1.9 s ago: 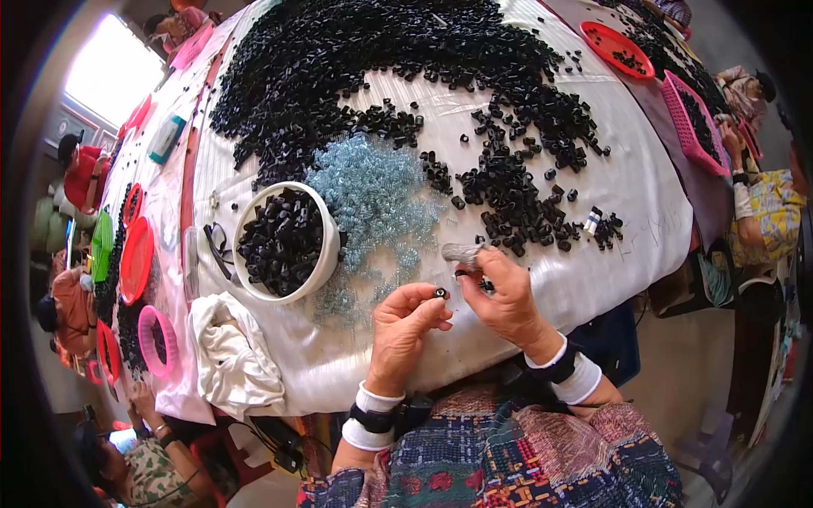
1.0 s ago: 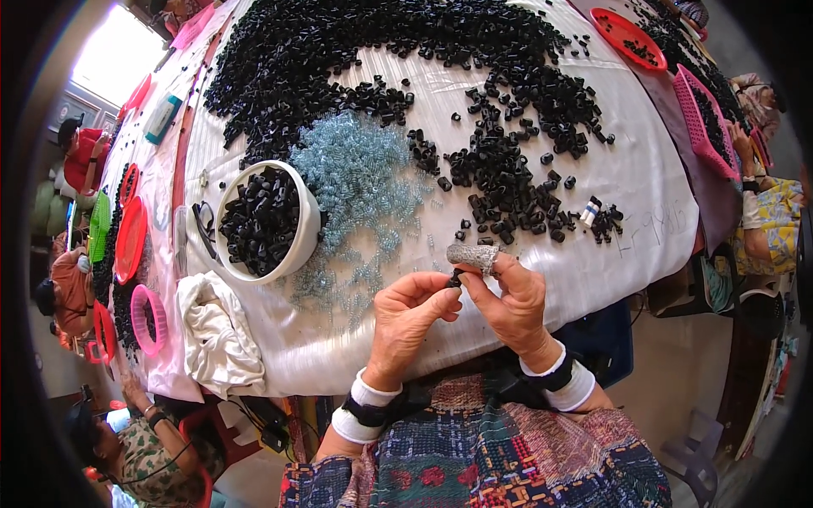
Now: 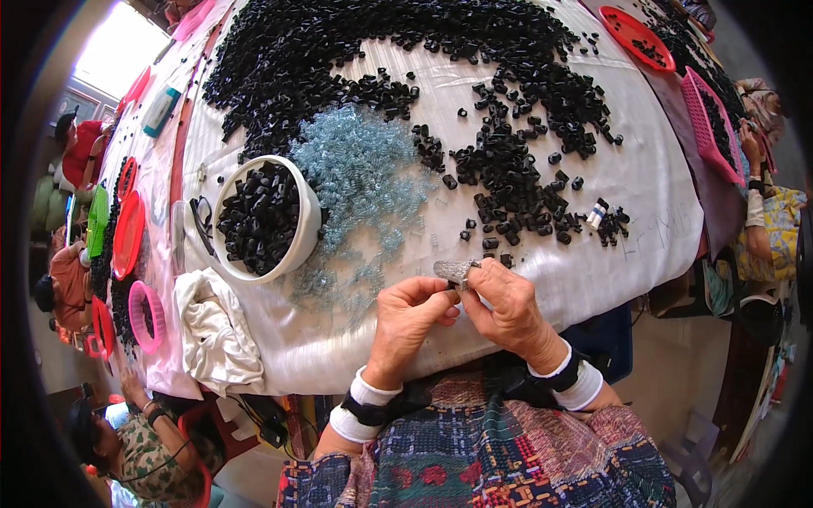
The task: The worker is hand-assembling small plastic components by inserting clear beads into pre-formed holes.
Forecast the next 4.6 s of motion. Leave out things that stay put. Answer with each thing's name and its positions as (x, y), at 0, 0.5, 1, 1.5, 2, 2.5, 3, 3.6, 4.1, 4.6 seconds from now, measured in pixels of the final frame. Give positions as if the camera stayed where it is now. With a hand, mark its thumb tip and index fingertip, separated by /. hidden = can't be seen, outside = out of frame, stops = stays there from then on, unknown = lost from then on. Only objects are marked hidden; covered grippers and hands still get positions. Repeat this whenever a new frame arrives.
left hand: (448, 291)/(449, 286) (444, 285)/(447, 282) (447, 286)/(451, 288) (455, 287)/(455, 285) (454, 289)/(456, 290) (459, 288)/(461, 289) (404, 260)/(419, 262) (254, 246)/(269, 232) (410, 270)/(417, 263) (397, 262)/(406, 253)
right hand: (470, 290)/(466, 280) (444, 302)/(454, 273) (448, 303)/(458, 279) (454, 303)/(463, 275) (456, 304)/(463, 285) (453, 299)/(472, 287) (469, 278)/(487, 261) (507, 243)/(504, 230) (493, 247)/(488, 225) (464, 266)/(465, 252)

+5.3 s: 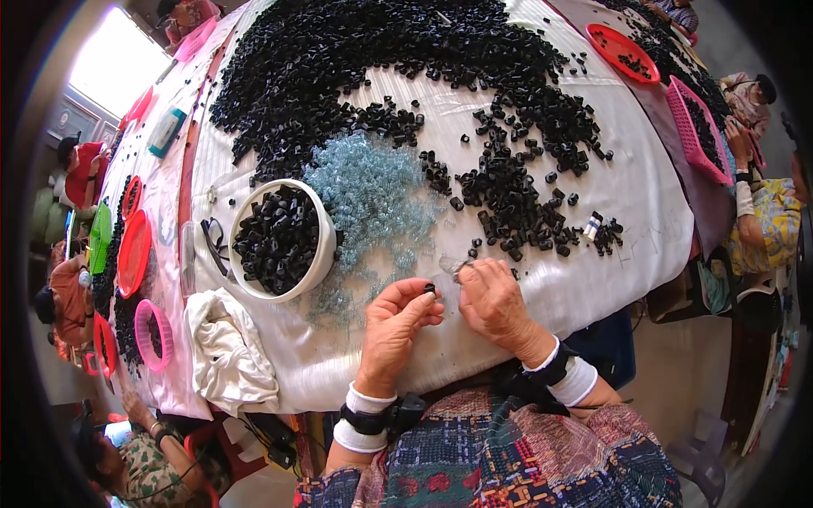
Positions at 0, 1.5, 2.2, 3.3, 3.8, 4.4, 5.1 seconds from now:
small black plastic cap: (429, 290) (469, 289) (442, 284) (455, 293) (469, 293) stops
left hand: (424, 294)/(424, 282) (467, 297)/(466, 284) (440, 292)/(441, 281) (451, 299)/(452, 289) (465, 302)/(464, 291) (464, 305)/(464, 293) (465, 305)/(464, 300)
right hand: (465, 291)/(457, 271) (481, 287)/(482, 266) (519, 266)/(515, 246) (483, 286)/(478, 276) (485, 285)/(488, 273) (486, 295)/(487, 285) (482, 302)/(479, 292)

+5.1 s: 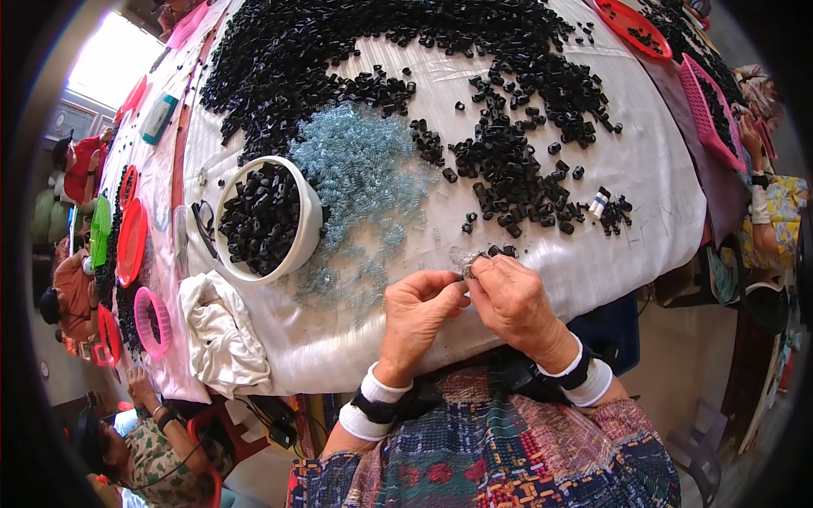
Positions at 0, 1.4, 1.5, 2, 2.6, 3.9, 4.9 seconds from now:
small black plastic cap: (464, 279) (465, 294) (465, 294) (469, 291) (468, 292) (436, 262) hidden
left hand: (459, 285)/(459, 279) (458, 286)/(461, 288) (459, 286)/(461, 288) (463, 288)/(464, 289) (462, 290)/(463, 288) (429, 270)/(438, 268) (312, 247)/(329, 230)
right hand: (477, 283)/(474, 273) (460, 303)/(470, 281) (460, 302)/(470, 280) (465, 301)/(476, 284) (464, 301)/(477, 289) (487, 268)/(494, 245) (456, 250)/(448, 232)

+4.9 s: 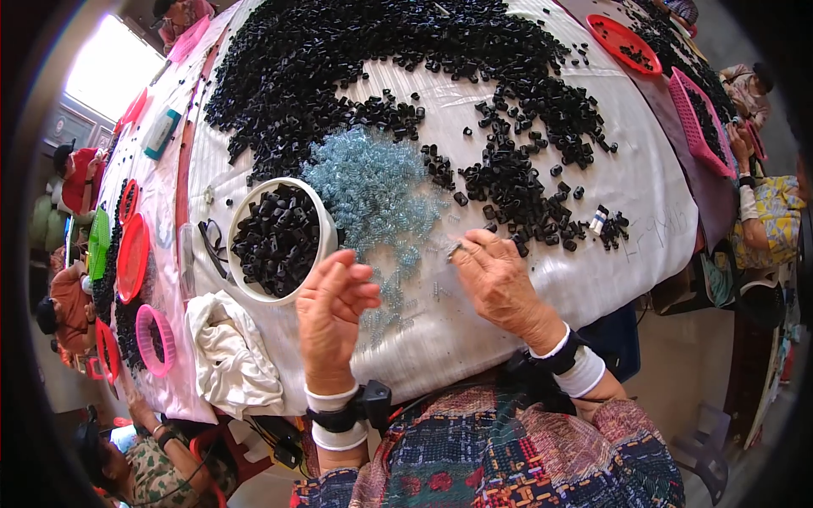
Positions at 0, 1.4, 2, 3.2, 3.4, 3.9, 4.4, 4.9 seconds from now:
small black plastic cap: hidden hidden hidden (434, 309) (438, 307) (466, 306) (473, 307) (453, 303)
left hand: (330, 269)/(345, 253) (434, 304)/(440, 294) (434, 303)/(439, 294) (432, 318)/(433, 306) (438, 316)/(437, 306) (468, 318)/(463, 302) (473, 320)/(467, 303) (452, 313)/(449, 302)
right hand: (466, 270)/(458, 253) (488, 270)/(481, 253) (485, 254)/(479, 237) (473, 282)/(463, 270) (475, 282)/(468, 272) (486, 309)/(484, 294) (493, 309)/(489, 289) (504, 281)/(501, 270)

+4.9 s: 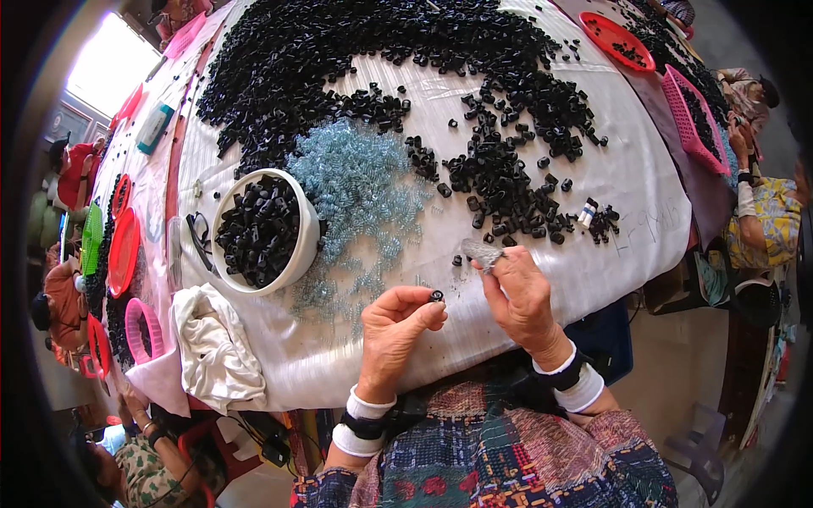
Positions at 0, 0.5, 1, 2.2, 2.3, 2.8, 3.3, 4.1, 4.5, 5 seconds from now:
small black plastic cap: (437, 296) (437, 299) (451, 295) (456, 301) (456, 301) (455, 302) (453, 309) (460, 301) stops
left hand: (436, 306)/(433, 295) (436, 309)/(435, 298) (449, 306)/(447, 293) (455, 309)/(451, 301) stops
right hand: (489, 274)/(486, 262) (463, 271)/(455, 254) (469, 286)/(465, 264) (475, 306)/(470, 294) (474, 306)/(469, 294) (472, 304)/(469, 296) (448, 322)/(458, 290) (458, 317)/(463, 291) (460, 315)/(466, 293) (456, 317)/(464, 298)

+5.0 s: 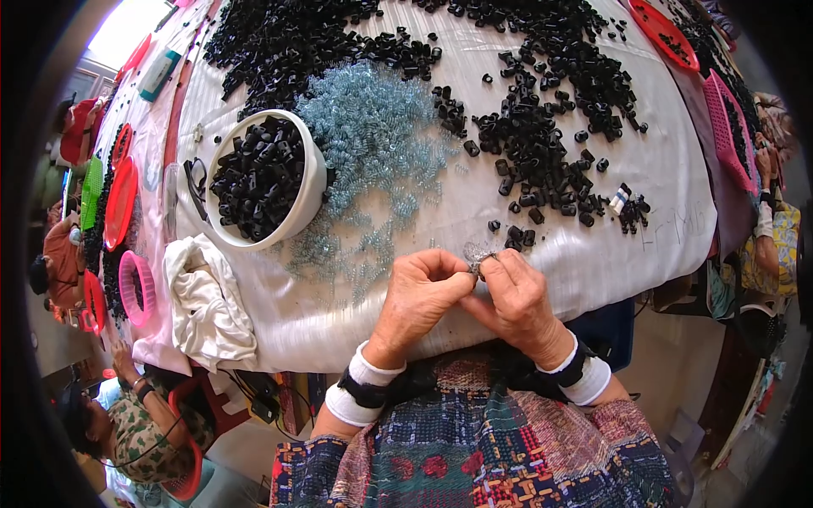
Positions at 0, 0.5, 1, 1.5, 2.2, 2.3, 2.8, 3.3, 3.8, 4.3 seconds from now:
right hand: (470, 289)/(482, 271) (474, 287)/(489, 268) (473, 284)/(487, 269) (472, 284)/(486, 272) (475, 285)/(492, 275) (478, 288)/(492, 274) (483, 271)/(481, 248) (482, 271)/(482, 257) (482, 277)/(482, 261) (460, 290)/(476, 264)

